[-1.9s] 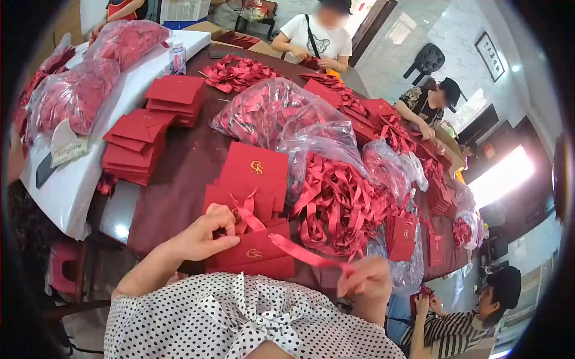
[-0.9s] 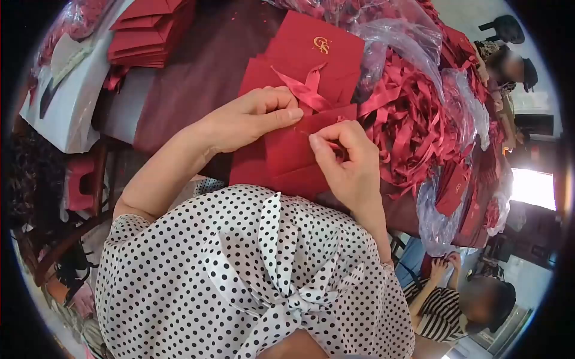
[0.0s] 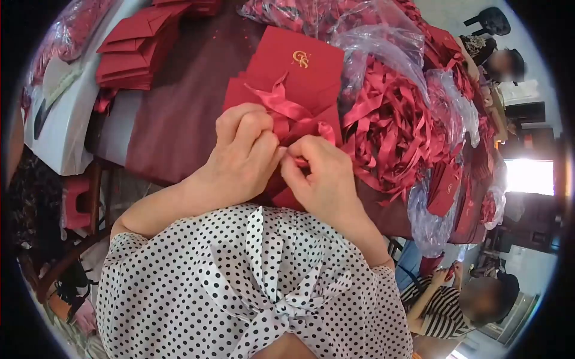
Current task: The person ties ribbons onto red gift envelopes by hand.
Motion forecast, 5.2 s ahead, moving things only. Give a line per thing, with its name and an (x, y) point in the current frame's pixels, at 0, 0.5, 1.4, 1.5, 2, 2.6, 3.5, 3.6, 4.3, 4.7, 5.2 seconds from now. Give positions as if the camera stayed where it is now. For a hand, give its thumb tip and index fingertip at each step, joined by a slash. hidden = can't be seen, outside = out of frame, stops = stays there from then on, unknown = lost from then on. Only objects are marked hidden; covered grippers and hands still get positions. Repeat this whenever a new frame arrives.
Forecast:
red gift envelope with gold logo: (289, 166) (292, 170) (310, 180) (304, 185) (315, 143) (475, 204) (443, 180) stops
red gift envelope with gold logo: (261, 165) (261, 165) (261, 165) (261, 165) (261, 165) (261, 165) (261, 165) (261, 165) (278, 172) (280, 162) (265, 169)
red satin ribbon: (310, 135) (300, 165) (283, 143) (294, 161) (369, 149) hidden hidden hidden hidden hidden hidden
red satin ribbon: hidden hidden hidden hidden hidden hidden hidden hidden (362, 115) (371, 151) (320, 158)
left hand: (277, 141)/(274, 137) (278, 162)/(279, 160) (246, 128)/(252, 109) (242, 106)/(245, 93) (299, 117)/(313, 77) (266, 117)/(274, 114) (233, 115)/(234, 108) (253, 112)/(254, 100) (277, 156)/(280, 139) (275, 138)/(274, 132) (275, 141)/(269, 135)
right hand: (287, 158)/(301, 159) (286, 170)/(298, 147) (298, 193)/(318, 177) (303, 201)/(321, 187) (326, 221)/(358, 201) (453, 170)/(459, 174) (447, 182)/(471, 180) (427, 173)/(442, 160) (358, 154)/(357, 141) (361, 135)/(362, 127) (301, 152)/(306, 148)

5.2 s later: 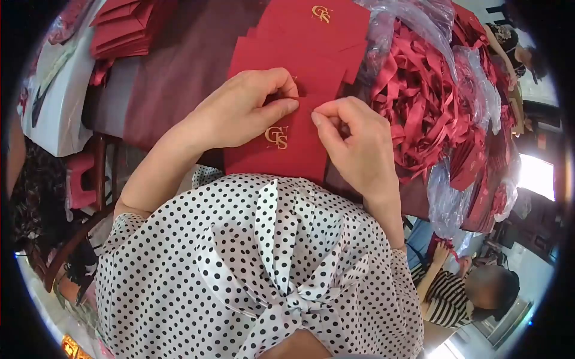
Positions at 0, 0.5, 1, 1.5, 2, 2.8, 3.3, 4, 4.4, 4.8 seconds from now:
red gift envelope with gold logo: (277, 139) (286, 148) (277, 152) (274, 145) (274, 141) (302, 148) (284, 156) (265, 174) (272, 137) (282, 132)
red satin ribbon: (341, 128) (311, 115) (305, 120) (303, 105) (343, 123) (336, 128) (333, 132) (269, 123) (286, 104) (312, 70)
left hand: (289, 108)/(282, 101) (293, 115)/(290, 106) (286, 127)/(283, 126) (274, 102)/(281, 99) (267, 131)/(258, 111) (282, 116)/(264, 119) (284, 113)/(266, 117) (280, 110)/(271, 107) (268, 106)/(275, 110) (254, 147)/(252, 143)
right hand: (320, 121)/(325, 116) (326, 119)/(332, 120) (302, 125)/(315, 110) (302, 146)/(316, 128) (334, 137)/(349, 106) (337, 150)/(326, 134) (298, 146)/(300, 141) (293, 137)/(298, 135) (270, 148)/(290, 108) (279, 154)/(294, 139)

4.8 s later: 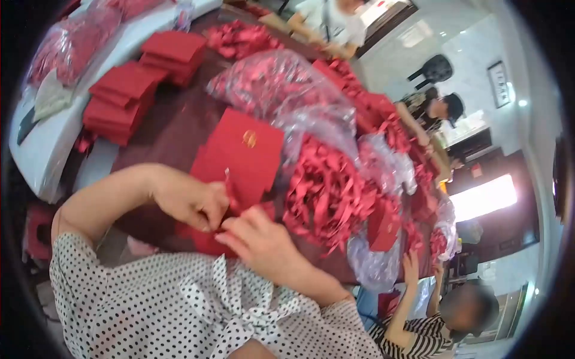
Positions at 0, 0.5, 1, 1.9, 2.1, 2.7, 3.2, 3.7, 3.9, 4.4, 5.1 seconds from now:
red gift envelope with gold logo: (216, 238) (220, 258) (221, 253) (272, 250) (256, 243) (234, 238) (224, 241) (231, 247) (232, 247) (227, 249) (235, 247)
red satin ribbon: (232, 199) (227, 220) (223, 242) (286, 208) (268, 199) (221, 175) (212, 180) (219, 187) (222, 189) (237, 196) (233, 191)
red satin ribbon: hidden hidden hidden hidden hidden (326, 241) (285, 223) (293, 231) (300, 229) (251, 236) (277, 240)
left hand: (200, 246)/(198, 244) (197, 253)/(198, 245) (223, 219)/(218, 217) (270, 238)/(274, 200) (250, 223)/(250, 210) (236, 216)/(235, 214) (231, 217)/(229, 216) (234, 223)/(233, 219) (235, 220)/(233, 217) (232, 234)/(236, 233) (212, 232)/(210, 228)
right hand: (216, 249)/(224, 240) (214, 269)/(226, 260) (220, 276)/(231, 270) (284, 204)/(272, 200) (287, 209)/(267, 206) (318, 257)/(320, 253) (248, 225)/(248, 218) (249, 227)/(251, 225) (246, 222)/(253, 216) (245, 240)/(252, 228) (273, 252)/(283, 226)

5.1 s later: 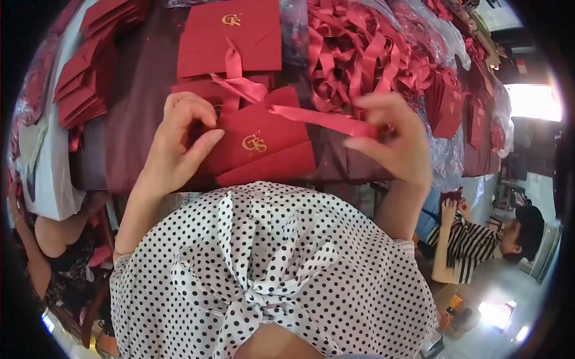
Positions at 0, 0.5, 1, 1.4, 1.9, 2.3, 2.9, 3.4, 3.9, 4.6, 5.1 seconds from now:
red gift envelope with gold logo: (256, 144) (272, 142) (257, 152) (259, 152) (256, 155) (251, 159) (246, 168) (238, 174) (242, 172) (326, 107) (455, 116)
red satin ribbon: (234, 65) (255, 66) (240, 66) (243, 64) (244, 67) (243, 68) (236, 71) (231, 74) (262, 94) (296, 47) hidden
red satin ribbon: (319, 118) (344, 119) (271, 115) (271, 115) (294, 133) (284, 136) (263, 133) (248, 111) (244, 121) (255, 76) hidden
left hand: (223, 131)/(215, 127) (227, 133)/(213, 128) (237, 116)/(234, 129) (242, 114)/(238, 127) (243, 117)/(248, 126) (244, 120)/(240, 132) (234, 130)/(229, 129) (225, 142)/(226, 135) (230, 94)/(227, 88) (269, 147)/(270, 121) (311, 114)/(318, 93)
right hand: (317, 137)/(325, 94) (399, 206)/(408, 188) (268, 116)/(263, 116) (274, 132)/(271, 125) (262, 134)/(265, 125) (260, 138)/(264, 130) (243, 142)/(256, 124) (239, 151)/(246, 135) (244, 167)/(255, 151) (300, 147)/(331, 109) (489, 112)/(479, 115)

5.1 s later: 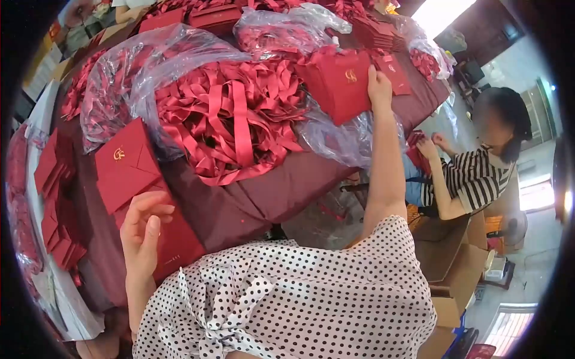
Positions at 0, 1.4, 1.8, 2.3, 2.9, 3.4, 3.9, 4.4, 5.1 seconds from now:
red gift envelope with gold logo: (346, 84) hidden (337, 92) stops
red gift envelope with gold logo: (175, 238) (175, 238) (175, 238) (175, 238) (176, 245) (182, 250) (165, 236) (176, 246) (178, 245)
red satin ribbon: hidden (236, 121) (211, 142) (205, 229) (177, 191) (182, 210) (156, 202) (160, 210) (168, 220)
left hand: (162, 215)/(167, 192) (190, 218)/(183, 199) (199, 164)/(193, 150) (190, 252)/(179, 250) (154, 226)/(144, 218) (169, 238)/(153, 226) (137, 215)/(137, 219) (150, 226)/(157, 222) (155, 222)/(156, 225)
right hand: (371, 53)/(367, 63) (244, 120)/(242, 111) (197, 137)/(176, 130) (217, 244)/(175, 189) (178, 200)/(179, 197) (180, 211)/(177, 204) (165, 206)/(156, 196) (167, 213)/(163, 206) (171, 219)/(174, 216)

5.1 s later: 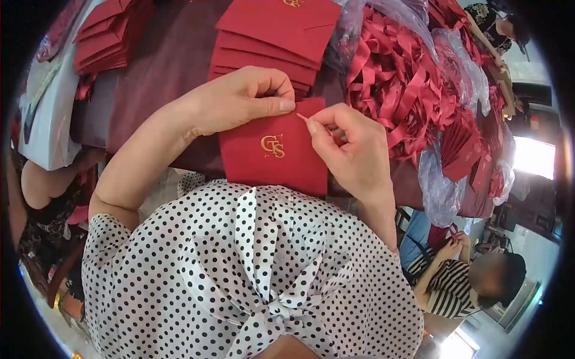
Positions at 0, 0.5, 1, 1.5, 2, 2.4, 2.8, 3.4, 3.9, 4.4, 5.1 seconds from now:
red gift envelope with gold logo: (273, 147) (267, 144) (252, 170) (262, 158) (272, 168) (279, 141) (309, 120) (282, 146) (263, 141) (257, 147) (262, 158)
red satin ribbon: (307, 120) (298, 112) (275, 134) (292, 113) (304, 128) (335, 141) (363, 139) (286, 105) (283, 115) (273, 121) (290, 126)
left hand: (295, 109)/(285, 111) (285, 107)/(275, 101) (283, 91)/(279, 106) (278, 116)/(282, 115) (259, 136)/(250, 122) (256, 123)/(231, 119) (262, 107)/(234, 108) (264, 129)/(252, 125) (258, 109)/(249, 117) (259, 106)/(248, 110) (254, 101)/(243, 98)
right hand: (314, 124)/(321, 124) (302, 121)/(309, 123) (300, 111)/(309, 89) (298, 128)/(311, 109) (299, 133)/(313, 113) (355, 160)/(361, 151) (387, 241)/(395, 215) (290, 157)/(287, 140) (289, 121)/(287, 114) (274, 125)/(279, 118) (269, 127)/(272, 122)

